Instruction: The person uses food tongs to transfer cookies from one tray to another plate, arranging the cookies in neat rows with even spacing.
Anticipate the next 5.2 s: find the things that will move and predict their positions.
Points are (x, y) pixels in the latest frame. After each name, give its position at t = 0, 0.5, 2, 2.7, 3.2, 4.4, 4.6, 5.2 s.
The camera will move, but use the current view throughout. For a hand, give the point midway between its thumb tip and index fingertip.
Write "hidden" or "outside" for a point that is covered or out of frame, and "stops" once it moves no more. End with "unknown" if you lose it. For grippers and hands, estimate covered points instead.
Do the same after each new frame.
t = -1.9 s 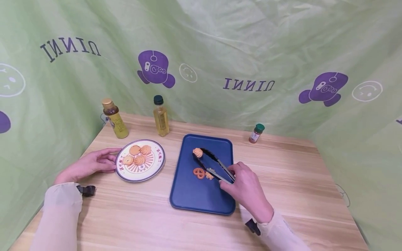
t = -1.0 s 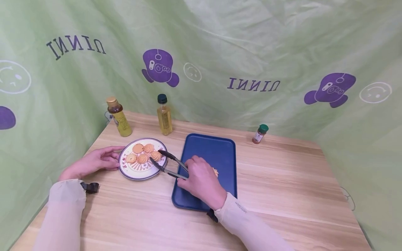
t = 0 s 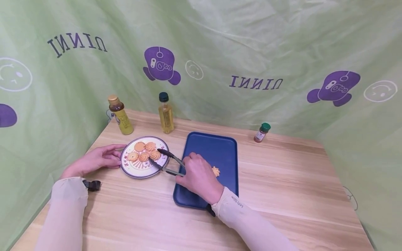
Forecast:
metal tongs with black tips: (169, 163) (171, 163) (217, 183) (219, 183) (219, 182) (211, 178) (199, 174) (157, 170)
pretzel-shaped cookie: (203, 171) (203, 171) (203, 171) (203, 171) (203, 170) (194, 166) (182, 163) (143, 163)
right hand: (182, 173) (184, 174) (228, 195) (229, 194) (229, 193) (220, 187) (208, 183) (169, 179)

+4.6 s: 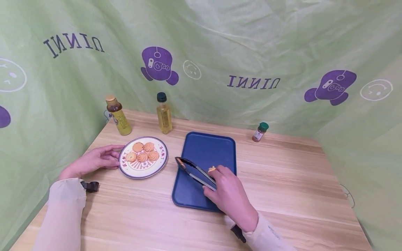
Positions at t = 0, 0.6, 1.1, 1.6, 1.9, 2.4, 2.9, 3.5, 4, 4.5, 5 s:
metal tongs with black tips: (198, 174) (155, 171) (150, 172) (144, 173) (144, 172) (154, 175) (182, 177) (214, 183) (231, 188) stops
pretzel-shaped cookie: (181, 163) (141, 163) (137, 167) (134, 169) stops
right hand: (206, 183) (167, 179) (161, 180) (157, 181) (156, 181) (167, 185) (195, 188) (223, 194) (242, 201) (244, 204) (243, 203)

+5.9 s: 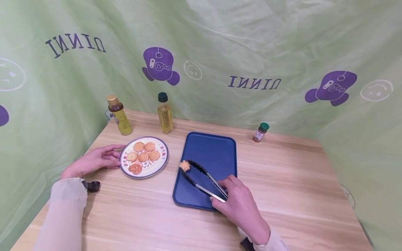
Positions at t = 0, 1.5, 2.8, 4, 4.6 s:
metal tongs with black tips: (205, 182) (167, 175) (240, 164) (275, 171) (276, 171)
flower-shaped cookie: (185, 166) (150, 165) stops
right hand: (215, 193) (179, 185) (248, 177) (281, 184) (281, 188)

